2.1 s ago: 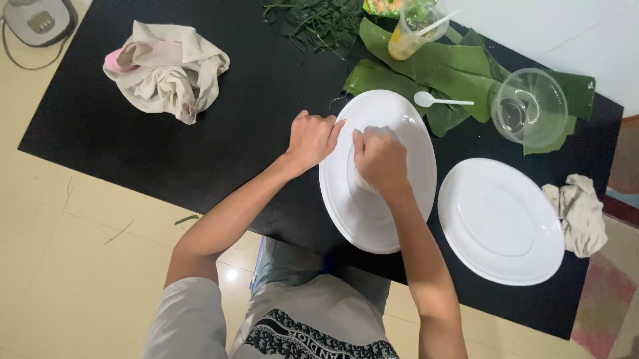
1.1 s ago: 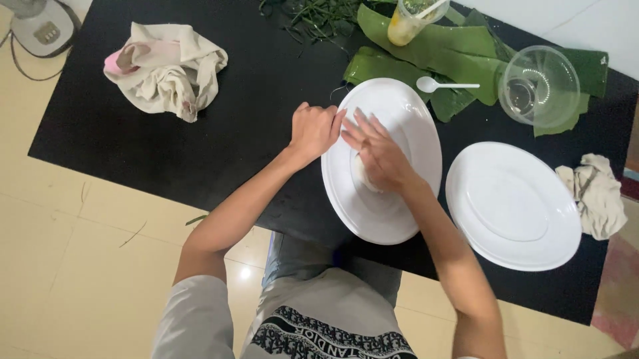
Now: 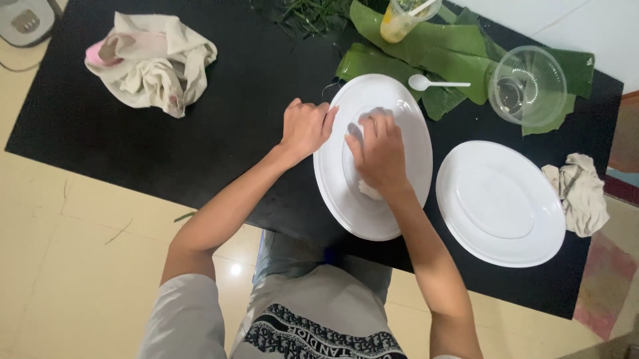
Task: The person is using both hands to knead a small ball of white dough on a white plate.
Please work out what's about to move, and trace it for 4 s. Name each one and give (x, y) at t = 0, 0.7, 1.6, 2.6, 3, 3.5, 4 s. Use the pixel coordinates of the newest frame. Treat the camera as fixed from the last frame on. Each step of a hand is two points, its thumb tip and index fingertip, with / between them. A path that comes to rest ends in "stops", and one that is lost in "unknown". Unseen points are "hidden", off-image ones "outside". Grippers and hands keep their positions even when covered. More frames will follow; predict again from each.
small white dough ball: (371, 187) (378, 188) (375, 194) (360, 195) (368, 188) (368, 198) (368, 201)
right hand: (347, 134)/(361, 123) (384, 165)/(375, 153) (352, 226)/(385, 199) (349, 151)/(368, 144) (388, 154)/(374, 134) (399, 199)/(378, 185) (375, 158)/(380, 171)

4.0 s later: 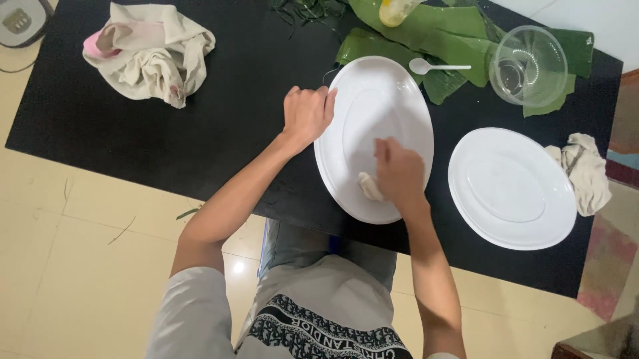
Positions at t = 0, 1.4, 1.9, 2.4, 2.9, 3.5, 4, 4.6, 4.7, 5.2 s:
small white dough ball: (372, 185) (372, 192) (380, 189) (376, 129) (370, 132) (368, 135) (369, 132) (374, 159) (378, 162) (364, 162)
left hand: (332, 91)/(323, 109) (333, 90)/(324, 110) (334, 94)/(324, 113) (335, 97)/(325, 113) (335, 97)/(325, 112) (333, 97)/(323, 112) (337, 95)/(327, 110) (342, 101)/(329, 116) stops
right hand: (378, 142)/(383, 156) (366, 215)/(365, 179) (380, 199)/(374, 178) (377, 119)/(390, 104) (386, 148)/(374, 134) (366, 80)/(377, 100) (381, 93)/(407, 61) (415, 151)/(361, 134) (431, 145)/(366, 145) (346, 111)/(362, 126)

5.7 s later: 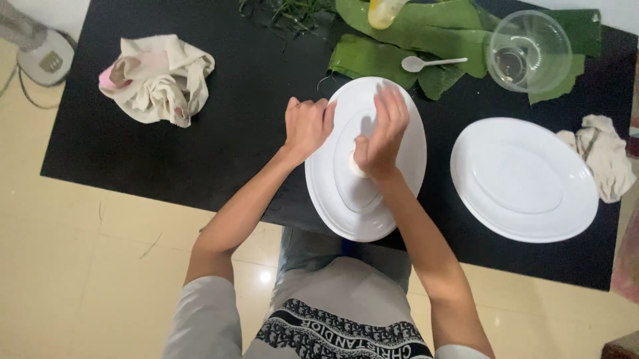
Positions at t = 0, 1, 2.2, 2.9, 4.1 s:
small white dough ball: (358, 163) (367, 172) (368, 181) (366, 177) (355, 177)
right hand: (365, 129)/(374, 95) (355, 126)/(366, 137) (378, 199)/(377, 171) (381, 162)/(392, 164) (349, 130)/(362, 118)

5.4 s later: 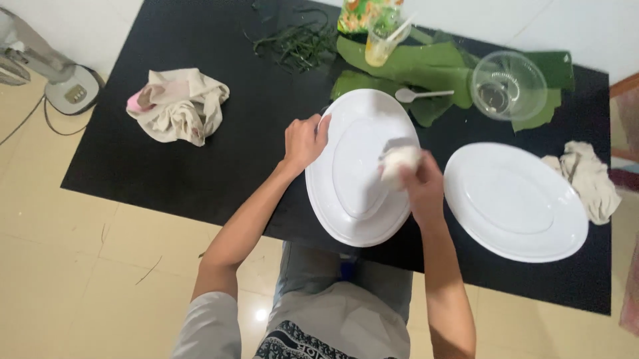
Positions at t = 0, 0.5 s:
small white dough ball: (399, 164) (352, 137)
right hand: (400, 164)/(406, 156) (353, 137)/(348, 124)

